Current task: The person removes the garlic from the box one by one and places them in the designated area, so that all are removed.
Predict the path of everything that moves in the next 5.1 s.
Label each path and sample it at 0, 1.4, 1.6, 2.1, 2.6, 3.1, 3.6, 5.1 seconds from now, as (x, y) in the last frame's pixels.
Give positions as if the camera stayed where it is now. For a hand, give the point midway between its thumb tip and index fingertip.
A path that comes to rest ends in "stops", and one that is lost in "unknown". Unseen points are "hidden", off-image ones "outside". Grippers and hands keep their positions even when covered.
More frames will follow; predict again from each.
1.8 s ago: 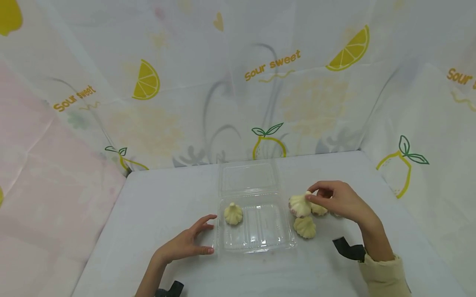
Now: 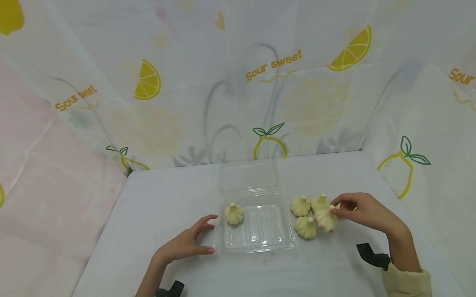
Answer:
white garlic bulb: (326, 218) (329, 231) stops
right hand: (326, 210) (325, 215) (325, 214) (317, 210) (295, 203) (275, 197) (256, 197) (227, 206)

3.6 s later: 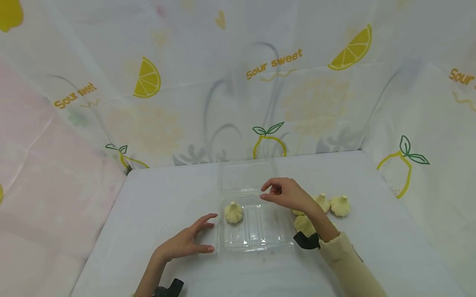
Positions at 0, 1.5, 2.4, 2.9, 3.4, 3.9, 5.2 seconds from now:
white garlic bulb: (234, 213) (234, 213) (233, 215) (238, 210) (248, 202) (265, 196) (321, 199)
right hand: (256, 196) (226, 205) (228, 207) (234, 202) (245, 194) (264, 190) (325, 189)

